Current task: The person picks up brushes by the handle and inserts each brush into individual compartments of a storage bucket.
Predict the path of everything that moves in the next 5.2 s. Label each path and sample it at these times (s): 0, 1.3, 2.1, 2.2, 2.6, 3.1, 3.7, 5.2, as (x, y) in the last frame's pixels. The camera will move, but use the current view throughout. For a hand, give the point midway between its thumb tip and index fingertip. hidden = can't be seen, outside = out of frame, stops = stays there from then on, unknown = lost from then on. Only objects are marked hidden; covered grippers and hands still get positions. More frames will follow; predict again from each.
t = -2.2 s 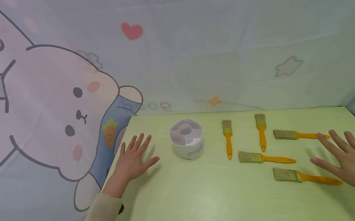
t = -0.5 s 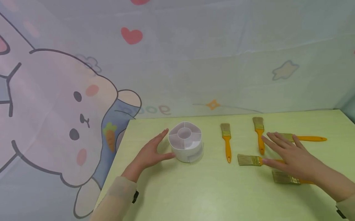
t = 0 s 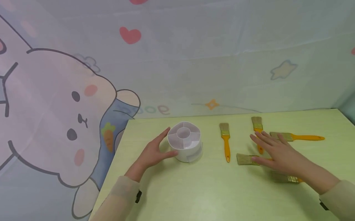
orange-handled paintbrush: (226, 141) (226, 141) (226, 141) (226, 141) (226, 141) (223, 139) (222, 138) (218, 137)
right hand: (246, 145) (226, 140) (223, 143) (223, 143) (222, 143) (221, 141) (220, 138) (217, 137)

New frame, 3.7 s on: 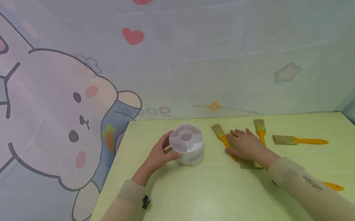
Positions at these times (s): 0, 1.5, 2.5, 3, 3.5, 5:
orange-handled paintbrush: (224, 141) (221, 139) (220, 140) (226, 135) (230, 129) (190, 116)
right hand: (222, 141) (219, 140) (218, 138) (226, 134) (225, 128) (188, 119)

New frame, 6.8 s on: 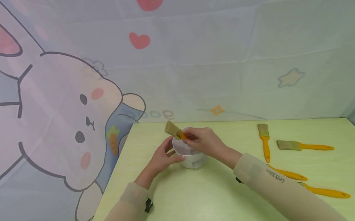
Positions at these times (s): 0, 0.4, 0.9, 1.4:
right hand: (181, 137) (180, 138) (181, 137) (192, 135)

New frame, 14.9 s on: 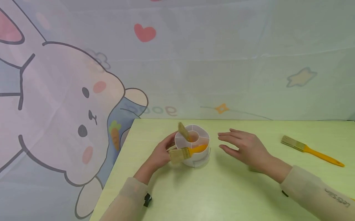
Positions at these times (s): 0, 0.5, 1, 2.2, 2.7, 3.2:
left hand: (179, 141) (178, 140) (177, 140) (154, 144) (149, 148) (151, 149)
right hand: (216, 141) (217, 141) (209, 138) (199, 138) (199, 139) (202, 142)

